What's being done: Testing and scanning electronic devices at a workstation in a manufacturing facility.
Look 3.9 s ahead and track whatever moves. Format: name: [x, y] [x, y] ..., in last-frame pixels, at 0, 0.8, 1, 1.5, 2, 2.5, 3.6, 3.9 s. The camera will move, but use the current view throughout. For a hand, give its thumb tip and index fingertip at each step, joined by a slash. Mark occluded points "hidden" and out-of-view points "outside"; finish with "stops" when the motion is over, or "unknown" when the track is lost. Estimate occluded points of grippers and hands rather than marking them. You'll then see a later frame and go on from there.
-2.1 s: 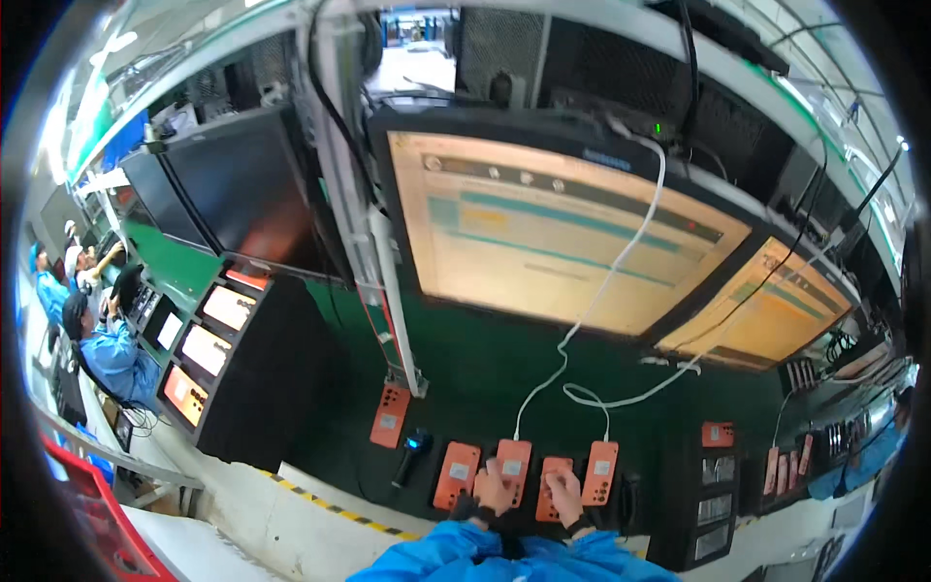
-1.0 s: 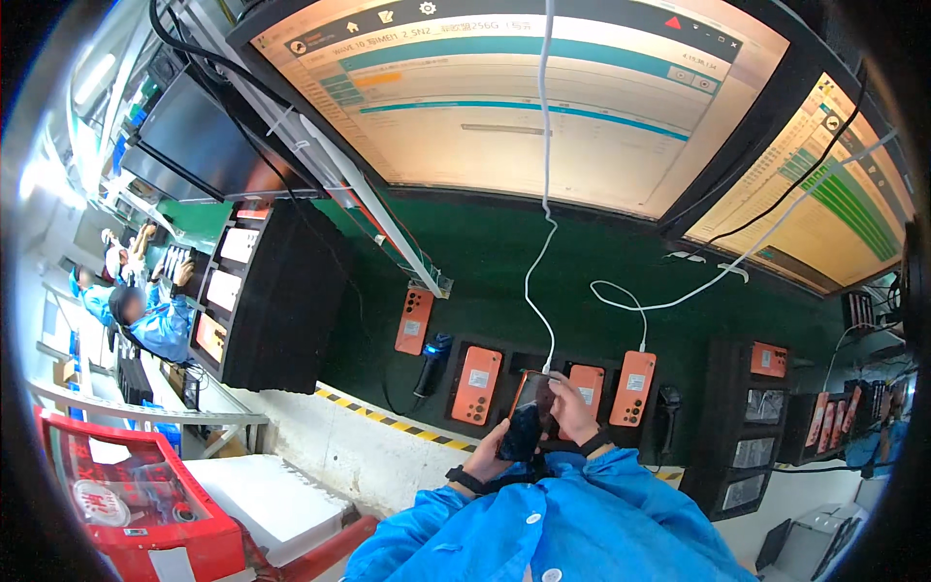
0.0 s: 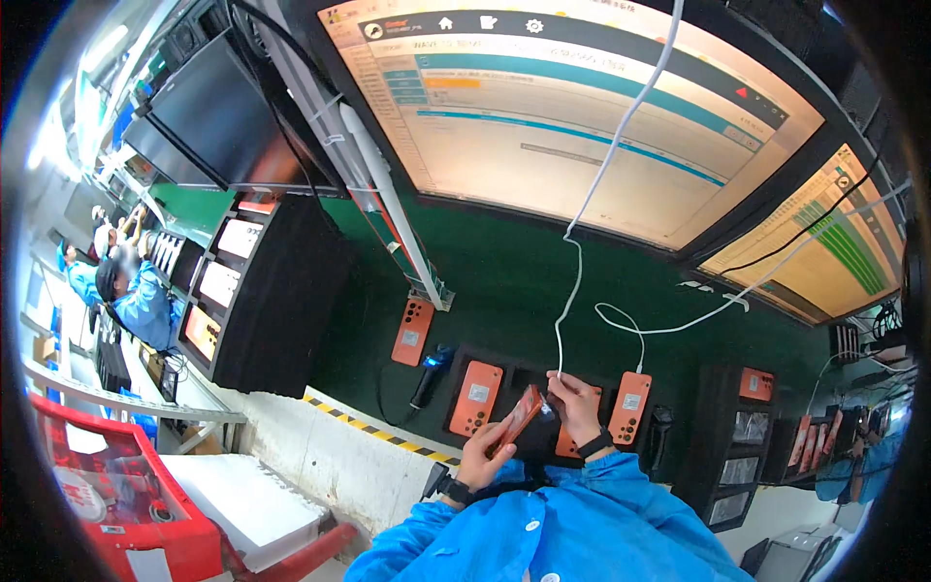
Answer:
orange smartphone: [515, 420] [511, 417] [509, 420] [515, 422] [529, 395] [522, 392] [525, 393] [530, 387]
white USB cable: [579, 215] [599, 214] [601, 188] [602, 197] [600, 177] stops
white USB cable: [732, 301] [732, 301] [732, 301] [732, 301] [732, 301] [732, 301] [759, 350] [770, 348]
left hand: [514, 449]/[510, 419] [510, 446]/[500, 416] [508, 449]/[498, 421] [512, 441]/[506, 418] [533, 417]/[520, 393] [511, 419]/[506, 397] [514, 428]/[511, 414] [543, 426]/[544, 412]
right hand: [553, 381]/[548, 376] [546, 383]/[540, 390] [541, 391]/[540, 399] [547, 390]/[545, 400] [576, 395]/[583, 385] [630, 378]/[646, 374] [646, 423]/[659, 426] [671, 418]/[675, 425]

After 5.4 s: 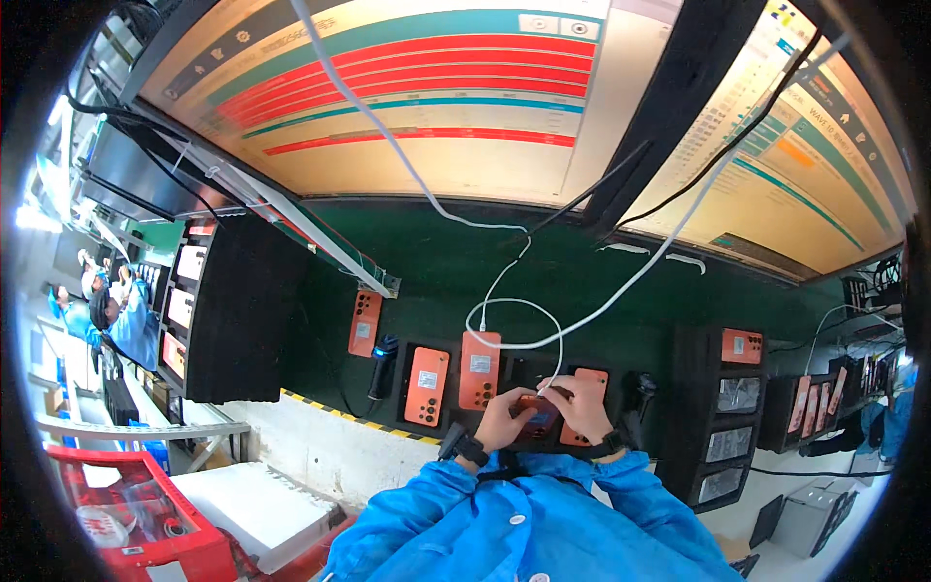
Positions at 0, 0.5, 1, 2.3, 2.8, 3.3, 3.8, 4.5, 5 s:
orange smartphone: [479, 370] [479, 370] [487, 375] [467, 396] [466, 395] [448, 383] [452, 382] [450, 417] [421, 405]
orange smartphone: [535, 412] [539, 416] [537, 393] stops
white USB cable: [415, 175] [415, 175] [415, 175] [424, 175] [412, 199] [410, 184] [454, 161] [260, 235] [305, 244]
white USB cable: [652, 262] [681, 302] [670, 249] [685, 265] stops
black barcode scanner with blue light: [383, 365] [383, 365] [383, 365] [386, 363] [390, 376] [417, 410] [420, 406] [374, 376] [374, 376]
left hand: [533, 411]/[537, 397] [539, 418]/[543, 402] [497, 387]/[477, 372] [410, 364]/[396, 351] [394, 379]/[395, 404] [428, 422]/[423, 425] [424, 416]/[424, 418] [420, 392]/[398, 365] [440, 434]/[417, 394]
right hand: [546, 393]/[544, 388] [554, 405]/[554, 398] [551, 344]/[568, 322] [500, 365]/[505, 371] [498, 362]/[507, 363] [476, 359]/[488, 361] [474, 355]/[483, 353] [482, 351]/[465, 365] [486, 349]/[474, 363]

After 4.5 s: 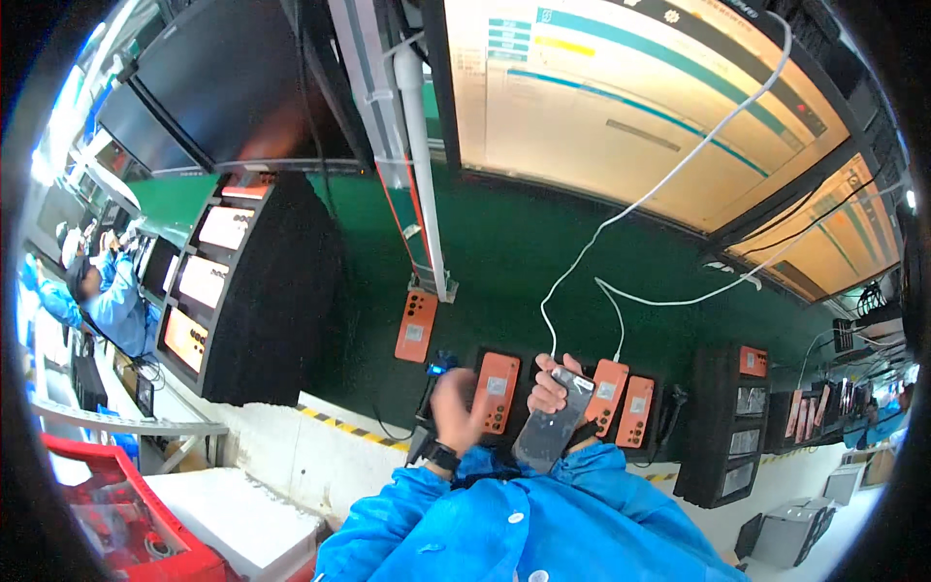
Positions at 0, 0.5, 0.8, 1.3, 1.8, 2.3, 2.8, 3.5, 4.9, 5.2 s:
orange smartphone: [553, 419] [511, 411] [507, 423] [495, 414] [463, 410] [469, 419] [458, 417] [453, 426] [476, 401] [478, 406]
white USB cable: [655, 189] [671, 216] [655, 208] [670, 231] [684, 233] [667, 227] [660, 237] [652, 251] [607, 238] [602, 244]
left hand: [488, 400]/[463, 371] [515, 442]/[490, 402] [504, 448]/[480, 416] [513, 434]/[478, 411] [490, 426]/[462, 405] [490, 436]/[463, 413] [476, 424]/[467, 411] [461, 414]/[461, 426] [485, 390]/[488, 405] [489, 393]/[490, 402]
right hand: [568, 357]/[557, 370] [566, 356]/[554, 370] [533, 386]/[524, 385] [527, 386]/[520, 388] [546, 403]/[540, 413] [535, 416]/[541, 424] [534, 418]/[539, 423] [535, 419]/[539, 423] [491, 435]/[512, 423] [495, 440]/[509, 428]

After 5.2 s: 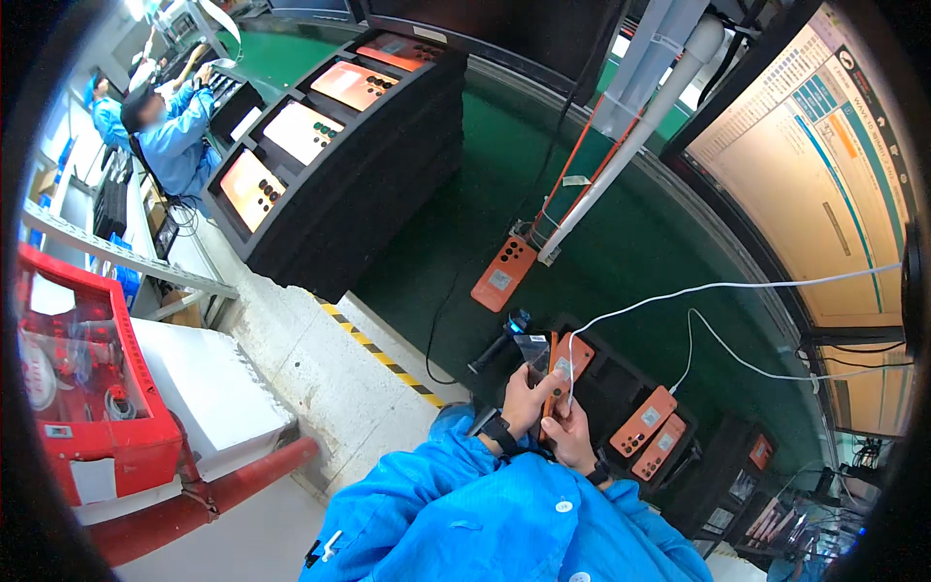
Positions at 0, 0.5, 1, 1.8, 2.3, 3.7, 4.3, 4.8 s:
orange smartphone: [547, 381] [549, 378] [557, 373] [537, 404] [552, 408] [614, 383] [604, 389] [604, 389]
white USB cable: [742, 285] [755, 284] [729, 283] [796, 326] [778, 307] [722, 296] stops
left hand: [557, 371]/[549, 379] [555, 371]/[552, 381] [566, 366]/[563, 363] [533, 422]/[516, 391] [543, 425]/[531, 390] [605, 414]/[603, 380] outside outside
right hand: [545, 421]/[560, 413] [542, 434]/[562, 416] [555, 414]/[567, 391] [582, 387]/[576, 380] [584, 393]/[579, 388] [587, 517]/[579, 515] [553, 573]/[546, 569] [633, 577]/[626, 574]

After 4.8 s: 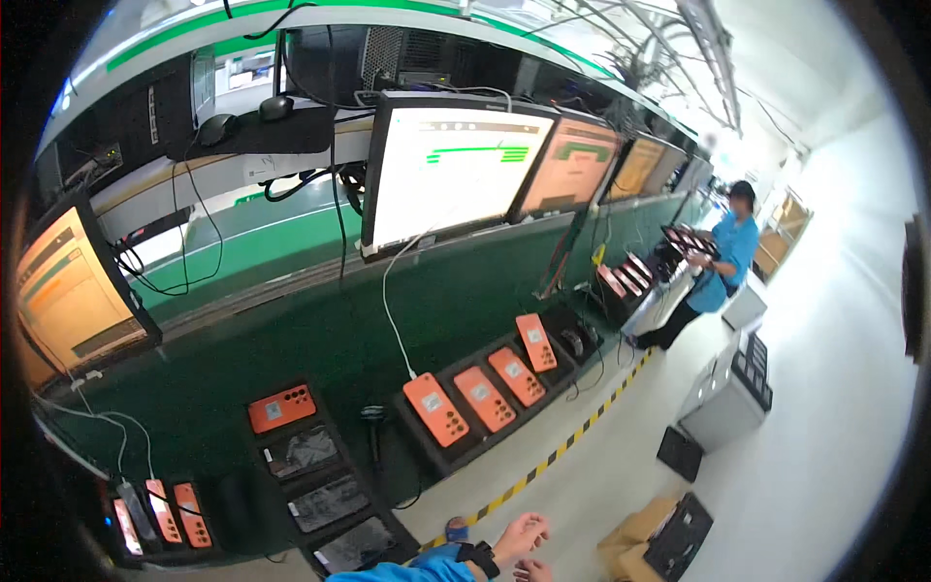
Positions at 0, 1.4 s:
white USB cable: [386, 291] [470, 251]
left hand: [546, 527]/[546, 525] [430, 426]/[414, 414]
right hand: [525, 557]/[519, 561] [502, 363]/[492, 376]

